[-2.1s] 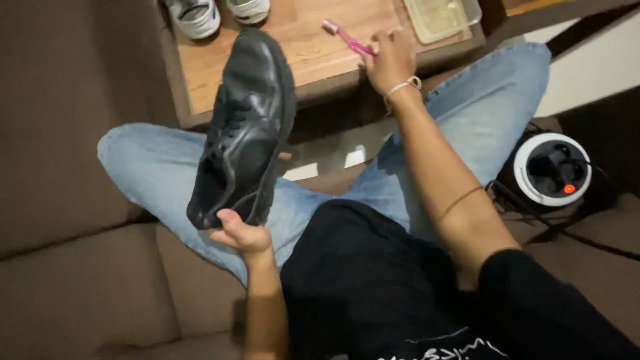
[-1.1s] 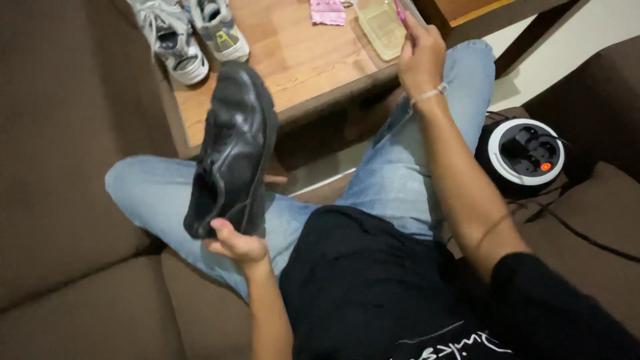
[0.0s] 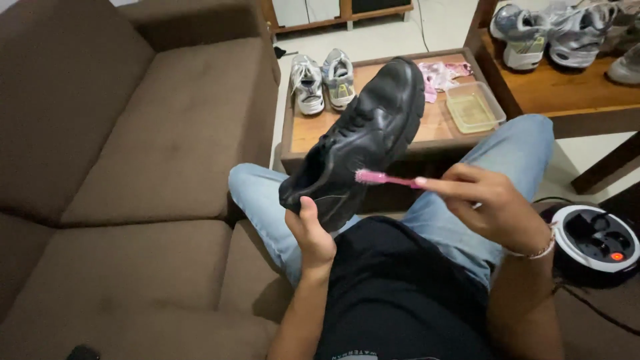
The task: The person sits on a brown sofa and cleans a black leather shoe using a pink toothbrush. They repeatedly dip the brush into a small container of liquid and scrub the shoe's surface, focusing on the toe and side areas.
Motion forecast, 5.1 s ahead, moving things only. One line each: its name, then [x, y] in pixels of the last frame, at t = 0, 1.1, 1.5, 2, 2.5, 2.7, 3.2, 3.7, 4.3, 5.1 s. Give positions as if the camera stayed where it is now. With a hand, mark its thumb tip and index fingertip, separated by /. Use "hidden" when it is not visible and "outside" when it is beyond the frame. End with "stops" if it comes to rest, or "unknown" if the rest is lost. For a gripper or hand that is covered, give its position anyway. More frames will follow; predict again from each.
black leather shoe: [355, 142] [358, 148] [352, 144] [356, 147] [342, 141] [346, 153] [345, 164] [353, 109] [368, 137] [369, 132]
pink toothbrush: [402, 181] [399, 181] [407, 159] [411, 154] [495, 107] [483, 118] [479, 119] [420, 102] [429, 146] [433, 150]
left hand: [303, 197]/[311, 176] [302, 194]/[316, 183] [295, 195]/[308, 180] [299, 192]/[314, 178] [300, 179]/[305, 165] [307, 183]/[309, 176] [309, 188]/[310, 186] [301, 143]/[306, 135] [314, 180]/[324, 166] [312, 189]/[317, 168]
right hand: [443, 195]/[417, 181] [437, 189]/[409, 181] [445, 175]/[423, 164] [439, 169]/[421, 157] [499, 125]/[493, 108] [491, 136]/[482, 120] [484, 139]/[478, 123] [440, 118]/[431, 99] [458, 167]/[435, 148] [460, 168]/[448, 149]

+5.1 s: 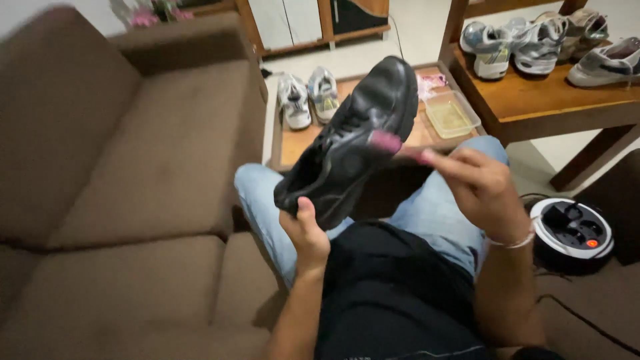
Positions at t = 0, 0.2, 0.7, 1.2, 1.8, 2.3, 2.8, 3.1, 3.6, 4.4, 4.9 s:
black leather shoe: [352, 140] [361, 140] [358, 147] [351, 144] [352, 149] [358, 151] [347, 151] [342, 149] [360, 155] [370, 158] [365, 157]
pink toothbrush: [413, 153] [428, 137] [424, 141] [409, 157] [415, 145] [408, 157] [393, 172] [415, 150] [417, 149] [417, 144] [422, 144]
left hand: [301, 198]/[305, 178] [309, 200]/[309, 180] [305, 203]/[309, 182] [302, 204]/[304, 184] [305, 207]/[309, 186] [312, 206]/[312, 185] [304, 199]/[315, 196] [309, 217]/[297, 189] [333, 232]/[307, 189] [340, 230]/[316, 190] [335, 226]/[313, 189]
right hand: [439, 169]/[426, 151] [455, 153]/[441, 139] [452, 152]/[440, 140] [438, 169]/[422, 156] [445, 161]/[431, 145] [439, 171]/[424, 155] [425, 175]/[403, 167] [444, 167]/[431, 149] [443, 169]/[429, 148] [444, 166]/[430, 146] [448, 164]/[435, 145]

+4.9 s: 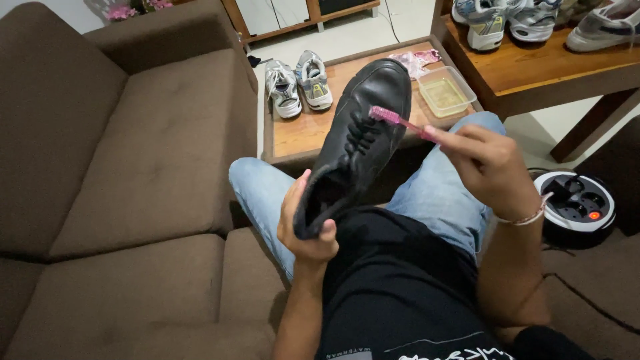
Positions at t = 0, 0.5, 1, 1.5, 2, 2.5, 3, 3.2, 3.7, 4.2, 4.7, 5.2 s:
black leather shoe: [355, 146] [338, 143] [326, 140] [320, 138] [318, 137] [326, 142] [333, 140] [337, 141] [337, 141] [341, 142] [344, 145] [347, 147]
pink toothbrush: [414, 128] [391, 141] [400, 122] [354, 155] [363, 145] [398, 125] [409, 129] [400, 153] [399, 154] [409, 150] [407, 160] [417, 154]
left hand: [328, 221]/[303, 183] [290, 192]/[302, 180] [280, 191]/[291, 178] [279, 191]/[290, 180] [274, 193]/[287, 179] [280, 191]/[293, 180] [292, 196]/[294, 176] [294, 198]/[296, 178] [294, 199]/[294, 178] [297, 200]/[296, 180] [294, 196]/[305, 187] [303, 203]/[301, 184]
right hand: [442, 147]/[428, 128] [420, 149]/[398, 140] [432, 142]/[410, 132] [391, 167]/[365, 158] [402, 157]/[374, 147] [430, 141]/[407, 130] [434, 142]/[420, 128] [429, 163]/[412, 148] [429, 163]/[411, 150] [438, 160]/[422, 144] [441, 159]/[422, 156] [454, 165]/[432, 150]

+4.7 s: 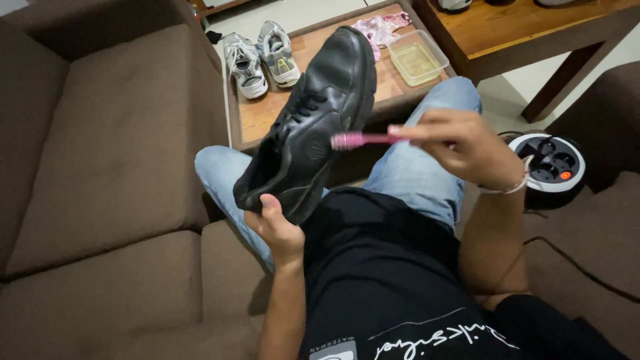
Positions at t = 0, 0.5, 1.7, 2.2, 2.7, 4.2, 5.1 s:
black leather shoe: [310, 127] [315, 129] [332, 134] [344, 142] [344, 142] [319, 134] [299, 130]
pink toothbrush: [379, 138] [390, 131] [388, 91] [400, 85] [411, 76] [386, 91] [372, 112]
left hand: [260, 188]/[273, 176] [271, 194]/[269, 174] [333, 214]/[302, 190] [322, 196]/[328, 198] [317, 192]/[327, 195] [303, 225]/[272, 185] [266, 202]/[255, 187]
right hand: [414, 134]/[394, 133] [428, 140]/[404, 126] [415, 106]/[396, 93] [433, 108]/[413, 86] [437, 102]/[422, 77] [415, 109]/[395, 96] [410, 121]/[384, 112]

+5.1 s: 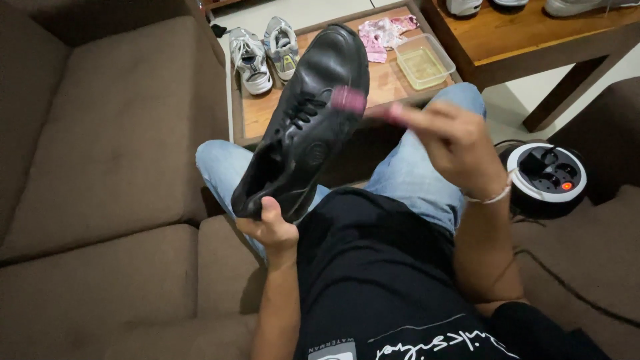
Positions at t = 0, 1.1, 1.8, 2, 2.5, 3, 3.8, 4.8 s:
black leather shoe: [304, 125] [326, 134] [308, 126] [307, 126] [308, 126] [306, 124] [310, 124] [313, 130]
pink toothbrush: [380, 110] [422, 80] [391, 103] [375, 140] [364, 153] [346, 161] [384, 125] [390, 128]
left hand: [268, 196]/[256, 181] [274, 189]/[279, 175] [258, 181]/[266, 170] [255, 183]/[267, 170] [255, 180]/[269, 170] [256, 180]/[269, 170] [256, 182]/[266, 172] [266, 187]/[267, 175]
right hand: [417, 120]/[392, 110] [455, 97]/[436, 79] [420, 113]/[403, 102] [404, 137]/[385, 134] [397, 149]/[376, 145] [381, 158]/[354, 153] [416, 128]/[394, 120] [423, 129]/[399, 120]

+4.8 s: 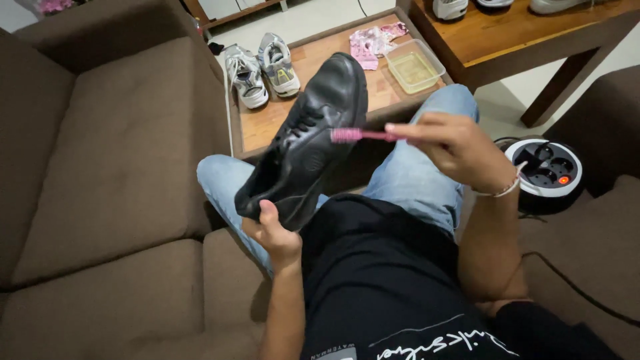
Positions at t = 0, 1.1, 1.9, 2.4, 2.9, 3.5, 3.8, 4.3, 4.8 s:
black leather shoe: [305, 142] [297, 138] [283, 141] [289, 144] [293, 131] [286, 136] [293, 138] [289, 136] [297, 141]
pink toothbrush: [378, 135] [375, 122] [417, 71] [424, 74] [366, 86] [366, 93] [381, 91] [367, 135] [342, 155]
left hand: [262, 199]/[263, 187] [252, 196]/[262, 186] [250, 193]/[256, 183] [262, 190]/[258, 176] [253, 175]/[260, 171] [234, 189]/[259, 186] [246, 194]/[257, 181] [239, 188]/[249, 176] [251, 187]/[267, 185]
right hand: [410, 134]/[386, 128] [407, 125]/[384, 116] [431, 95]/[421, 70] [424, 95]/[422, 84] [388, 103]/[376, 89] [396, 111]/[377, 101] [413, 107]/[392, 97] [405, 133]/[382, 131] [379, 149]/[352, 152]

